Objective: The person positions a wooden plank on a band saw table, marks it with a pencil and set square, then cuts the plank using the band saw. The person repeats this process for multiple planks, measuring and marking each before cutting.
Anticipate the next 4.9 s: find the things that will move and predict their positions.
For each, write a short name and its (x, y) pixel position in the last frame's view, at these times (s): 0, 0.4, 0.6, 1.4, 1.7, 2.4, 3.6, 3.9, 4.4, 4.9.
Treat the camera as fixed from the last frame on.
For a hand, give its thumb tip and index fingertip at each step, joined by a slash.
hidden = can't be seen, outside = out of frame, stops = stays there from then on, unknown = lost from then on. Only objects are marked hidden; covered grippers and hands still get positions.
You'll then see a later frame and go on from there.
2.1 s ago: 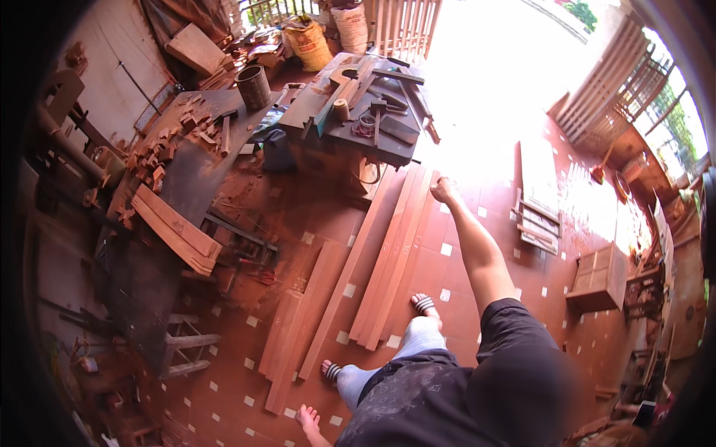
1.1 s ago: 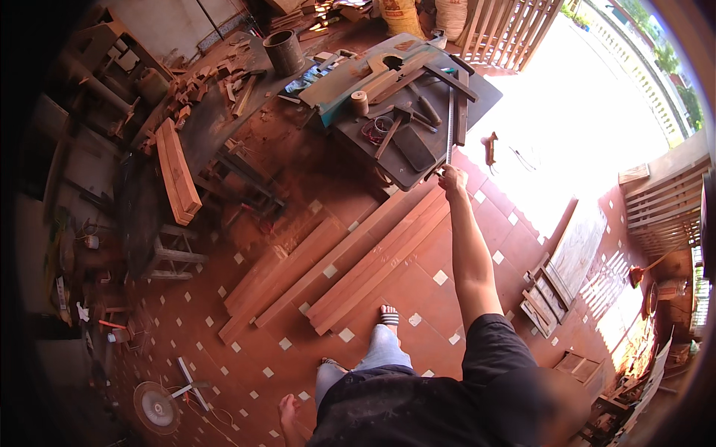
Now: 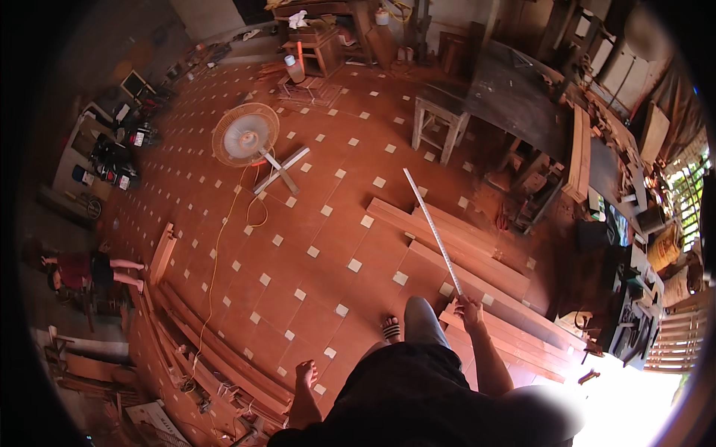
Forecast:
long steel ruler: (433, 231) (408, 146) (419, 114) (483, 82) (482, 83) (490, 78) (500, 64) (496, 55) (495, 48) (512, 54)
slotted wooden plank: (576, 153) (576, 153) (576, 153) (576, 153) (576, 153) (576, 153) (563, 153) (519, 123) (507, 72) (507, 67)
left hand: (314, 359)/(314, 361) (313, 297)/(314, 300) (308, 247)/(309, 249) (361, 95)/(361, 96) (434, 69)/(439, 66) (477, 81)/(476, 75) (489, 74)/(491, 72) (489, 71)/(492, 72) (492, 59)/(496, 57) (507, 58)/(513, 58)
right hand: (461, 295)/(457, 300) (430, 216)/(425, 219) (428, 178)/(423, 180) (469, 132)/(465, 133) (468, 134)/(462, 136) (553, 153)/(563, 158) (544, 159)/(559, 166) (497, 126)/(514, 130) (505, 78)/(513, 78) (526, 73)/(527, 73)

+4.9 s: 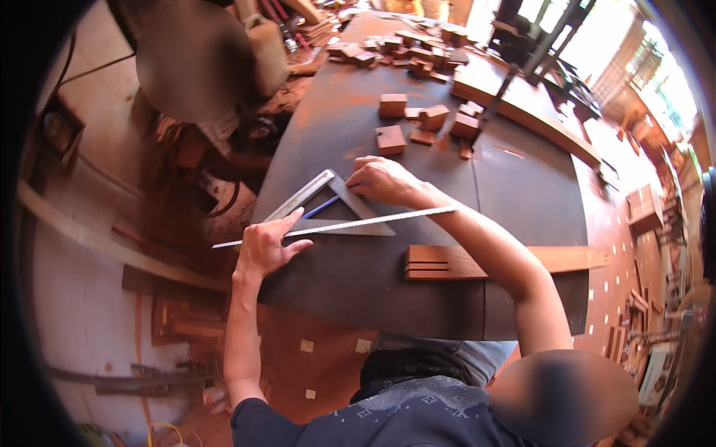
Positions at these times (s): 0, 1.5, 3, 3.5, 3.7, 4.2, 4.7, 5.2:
long steel ruler: (333, 227) (412, 254) (409, 257) (410, 258) (407, 258) stops
blue ballpoint pen: (326, 205) (529, 272) (523, 276) (525, 274) (540, 276) (477, 258) stops
left hand: (305, 242)/(299, 220) (389, 255)/(381, 254) (395, 257)/(389, 255) stops
right hand: (356, 191)/(350, 186) (510, 248)/(512, 247) (504, 254)/(508, 251) (511, 253)/(510, 246) (516, 256)/(511, 233) (443, 262)/(440, 257) stops

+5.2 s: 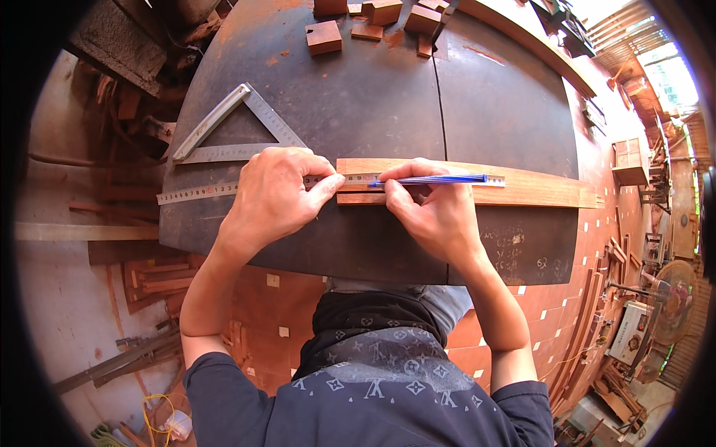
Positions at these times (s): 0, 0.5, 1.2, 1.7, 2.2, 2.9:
long steel ruler: (337, 179) (350, 150) (378, 134) (237, 140) (255, 113) (378, 179)
slotted wooden plank: (479, 189) (465, 179) (451, 175) (438, 177) (420, 186) (345, 195)
blue ballpoint pen: (430, 180) (521, 199) (575, 214) (577, 207) (572, 203) (533, 208)
metal triangular set square: (242, 131) (242, 131) (242, 131) (213, 132) (230, 110) (239, 121)
left hand: (333, 178)/(324, 175) (285, 168)/(282, 169) (369, 138)/(333, 138) (224, 165)/(220, 141) (240, 133)/(235, 119) (342, 176)/(332, 173)
right hand: (388, 186)/(386, 183) (594, 189)/(605, 196) (571, 196)/(578, 195) (572, 179)/(570, 182) (564, 184)/(561, 191) (519, 171)/(505, 163)

